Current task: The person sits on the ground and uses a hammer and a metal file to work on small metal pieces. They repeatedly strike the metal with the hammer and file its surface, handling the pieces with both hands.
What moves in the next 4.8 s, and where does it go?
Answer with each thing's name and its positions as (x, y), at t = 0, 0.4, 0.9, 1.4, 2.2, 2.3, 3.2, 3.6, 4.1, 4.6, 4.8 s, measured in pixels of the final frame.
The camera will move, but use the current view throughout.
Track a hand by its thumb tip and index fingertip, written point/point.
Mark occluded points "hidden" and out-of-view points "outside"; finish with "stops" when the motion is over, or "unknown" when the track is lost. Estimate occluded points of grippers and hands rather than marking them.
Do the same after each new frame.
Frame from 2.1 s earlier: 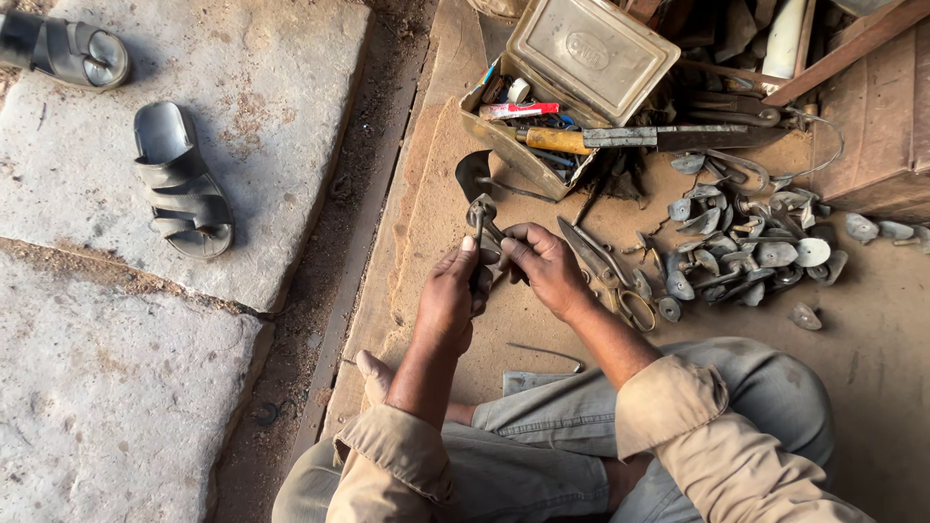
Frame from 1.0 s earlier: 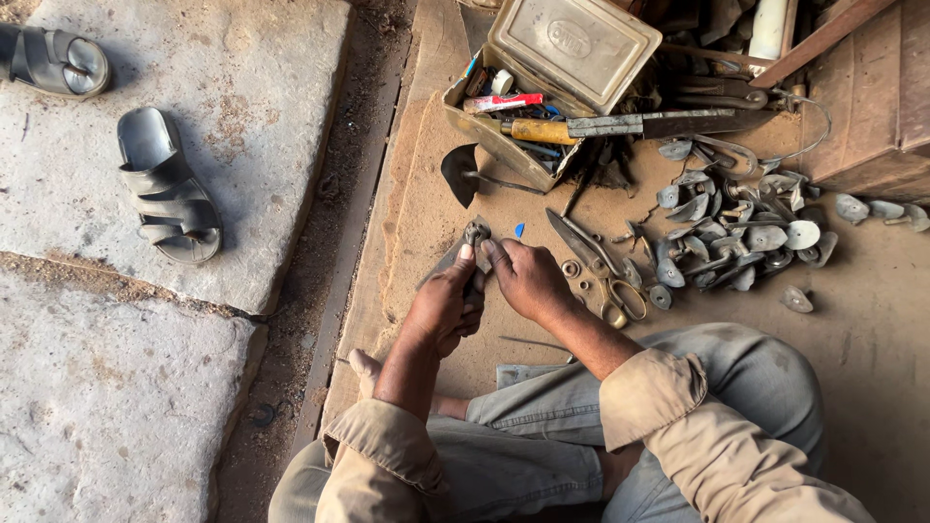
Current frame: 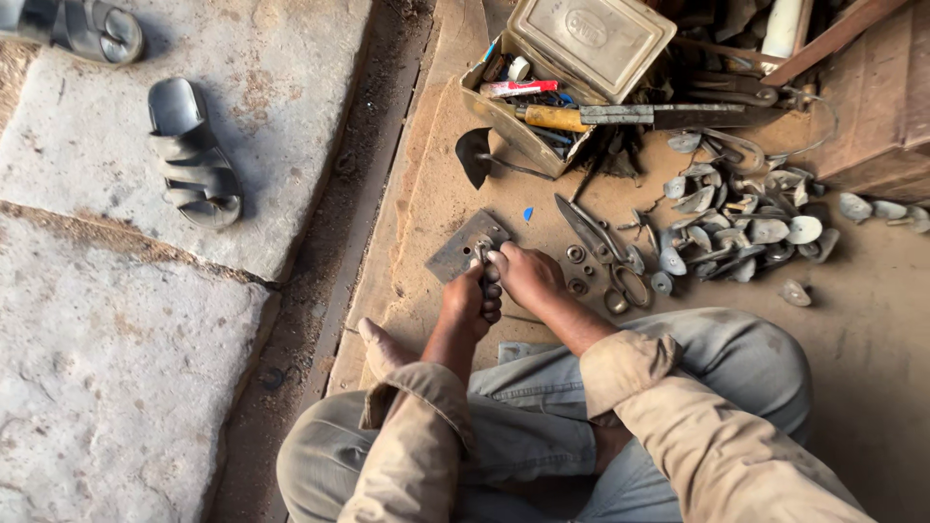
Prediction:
metal rod with hooked end fitting: (478, 267) (486, 267) (485, 261) (470, 265) (471, 270) (474, 272) (467, 262) (480, 250) (479, 237) (471, 260) (477, 264)
small steel spanner: (494, 260) (496, 256) (497, 254) (480, 260) (472, 278) (485, 277) (534, 275) stops
left hand: (475, 263)/(490, 278) (480, 255)/(495, 273) (500, 253)/(501, 260) (481, 267)/(475, 276) (480, 278)/(477, 276) (477, 274)/(470, 281) (473, 261)/(486, 274) (474, 246)/(476, 256) (430, 281)/(412, 281) stops
right hand: (484, 245)/(500, 253) (483, 249)/(497, 255) (498, 255)/(507, 256) (480, 261)/(487, 253) (471, 279)/(466, 265) (491, 285)/(496, 280) (534, 276)/(535, 269) (497, 281)/(493, 288) (490, 271)/(487, 288) (484, 275)/(485, 298) (488, 276)/(491, 297)

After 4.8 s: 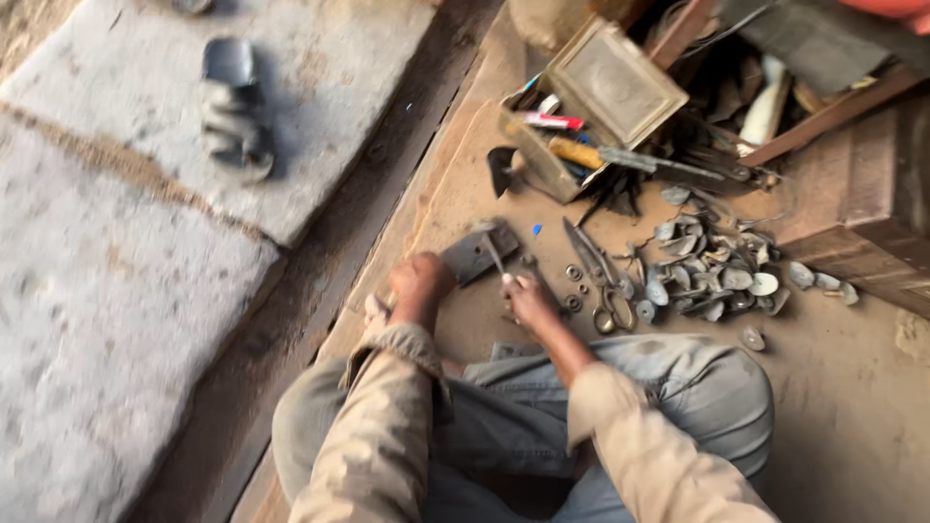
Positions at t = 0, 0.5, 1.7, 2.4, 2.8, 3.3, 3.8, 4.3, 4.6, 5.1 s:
metal rod with hooked end fitting: (494, 256) (495, 256) (492, 237) (493, 236) (491, 238) (489, 236) (516, 200) (497, 236) (493, 237) (503, 230)
left hand: (444, 269)/(431, 263) (443, 273)/(431, 270) (495, 228)/(494, 233) (499, 232)/(496, 236) (496, 232)/(494, 236) (492, 230)/(492, 230) (475, 209)/(478, 222) (440, 224)/(439, 220) stops
right hand: (503, 267)/(501, 288) (499, 267)/(499, 280) (512, 257)/(504, 279) (510, 256)/(501, 281) (509, 260)/(499, 281) (509, 259)/(493, 267) (520, 241)/(509, 250) (500, 261)/(506, 262) (496, 255)/(502, 257) (501, 256)/(506, 265)

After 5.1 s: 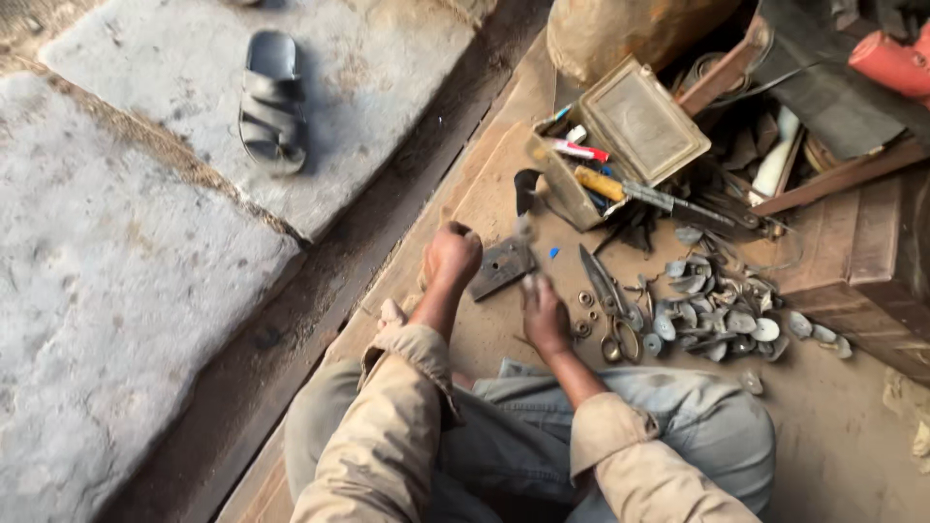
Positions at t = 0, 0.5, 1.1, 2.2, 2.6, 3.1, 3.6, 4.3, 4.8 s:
metal rod with hooked end fitting: (526, 254) (516, 261) (494, 283) (502, 293) (500, 292) (498, 276) (502, 277) (502, 276) (501, 264)
small steel spanner: (558, 301) (558, 301) (550, 294) (526, 286) (527, 287) (523, 276) (525, 277) (526, 273) (528, 290)
left hand: (468, 239)/(465, 234) (469, 251)/(468, 249) (502, 269)/(492, 274) (512, 278)/(502, 280) (512, 277)/(506, 283) (500, 283)/(493, 281) (500, 291)/(496, 288) (498, 293)/(494, 292) (503, 270)/(494, 270)
right hand: (522, 280)/(524, 288) (515, 283)/(512, 298) (538, 304)/(550, 303) (523, 286)/(517, 286) (521, 289)/(526, 292) (530, 283)/(532, 280) (534, 282)/(531, 279) (533, 279)/(535, 282) (526, 302)/(530, 300)

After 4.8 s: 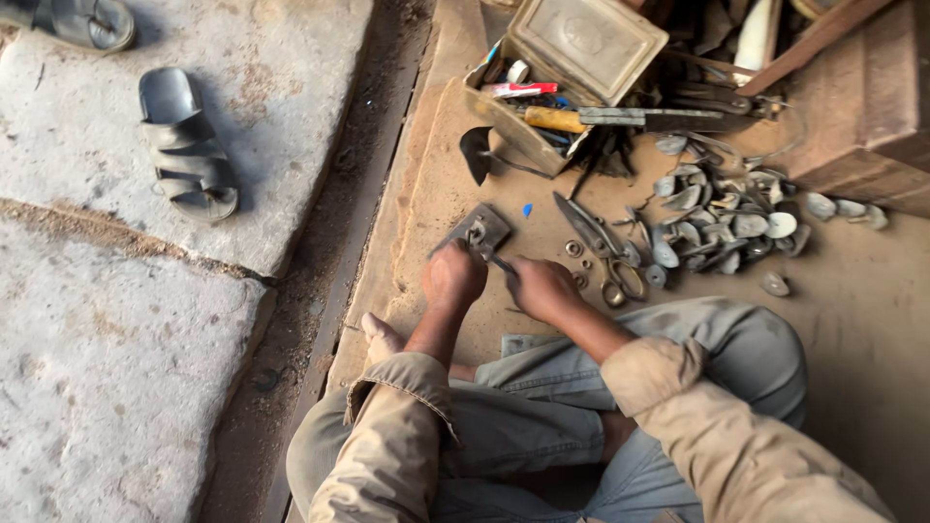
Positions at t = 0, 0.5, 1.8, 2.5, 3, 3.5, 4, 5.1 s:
metal rod with hooked end fitting: (471, 243) (473, 241) (495, 271) (487, 263) (486, 262) (485, 260) (488, 253) (480, 244)
small steel spanner: (503, 264) (509, 247) (510, 267) (510, 261) (507, 262) (505, 265) (526, 288) (573, 161)
left hand: (472, 250)/(467, 251) (473, 243)/(468, 254) (489, 252)/(506, 274) (482, 254)/(499, 270) (478, 254)/(495, 276) (479, 255)/(497, 276) (493, 249)/(492, 260) (479, 243)/(484, 249)
right hand: (508, 276)/(512, 271) (513, 258)/(519, 255) (491, 252)/(487, 265) (493, 240)/(495, 262) (491, 240)/(498, 273) (484, 239)/(494, 271) (531, 291)/(530, 304) (557, 207)/(553, 199)

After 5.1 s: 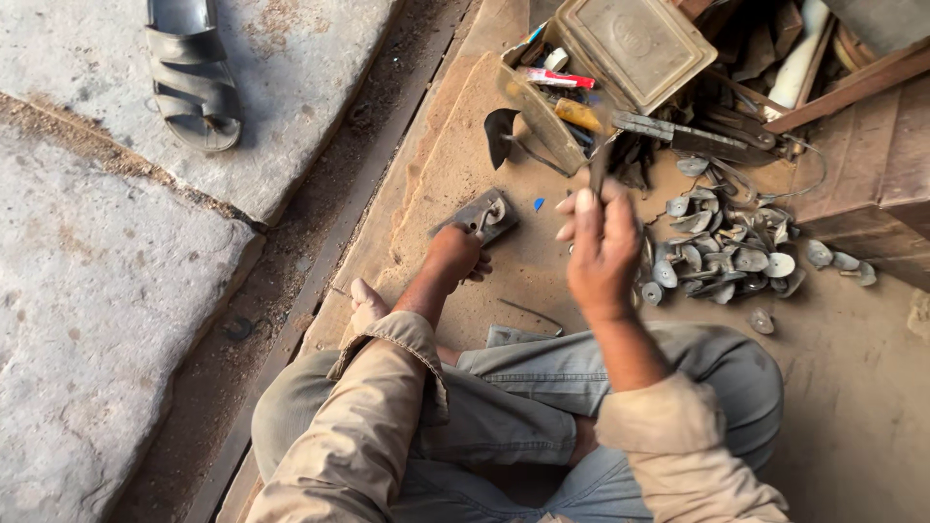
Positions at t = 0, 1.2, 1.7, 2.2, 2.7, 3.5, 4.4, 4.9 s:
small steel spanner: (599, 167) (567, 229) (517, 224) (576, 212) (511, 225) (540, 181) (509, 226) (538, 194)
left hand: (480, 232)/(482, 238) (493, 244)/(488, 246) (492, 250)/(488, 247) (488, 242)/(484, 243) stops
right hand: (572, 211)/(570, 202) (531, 252)/(534, 251) (518, 254)/(528, 258) (534, 245)/(540, 252) (516, 242)/(526, 248) (530, 234)/(535, 239) (521, 236)/(530, 240) (533, 243)/(539, 248)

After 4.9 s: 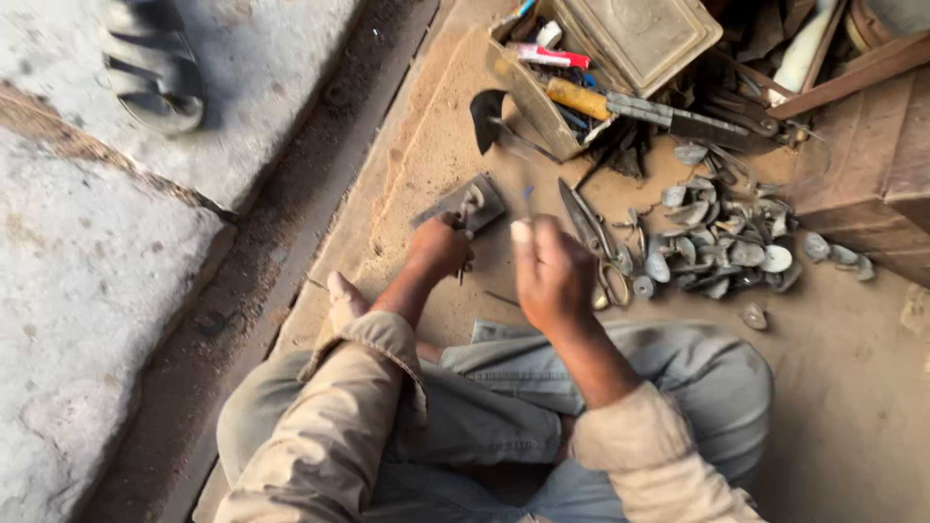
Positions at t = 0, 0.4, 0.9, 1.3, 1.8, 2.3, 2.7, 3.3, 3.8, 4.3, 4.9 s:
metal rod with hooked end fitting: (464, 227) (460, 207) (443, 207) (443, 213) (442, 215) (442, 216) (439, 214) stops
small steel spanner: (522, 186) (516, 190) (506, 202) (504, 215) (501, 215) (499, 216) (497, 216) (528, 185) (503, 207) (481, 226) (609, 156)
left hand: (468, 234)/(465, 233) (457, 220)/(455, 216) (437, 211)/(438, 206) (422, 212)/(433, 213) (421, 209)/(428, 215) (418, 206)/(426, 209) (414, 211)/(426, 213) (414, 208)/(428, 211) (416, 210)/(429, 212) (411, 210)/(424, 210) (442, 208)/(424, 212)
right hand: (516, 238)/(522, 243) (516, 227)/(529, 236) (515, 228)/(516, 226) (513, 238)/(520, 238) (522, 245)/(524, 238) (515, 250)/(516, 245) (511, 251)/(510, 246) (519, 238)/(522, 232) (514, 243)/(515, 235) (510, 249)/(515, 247) (574, 217)/(575, 207)

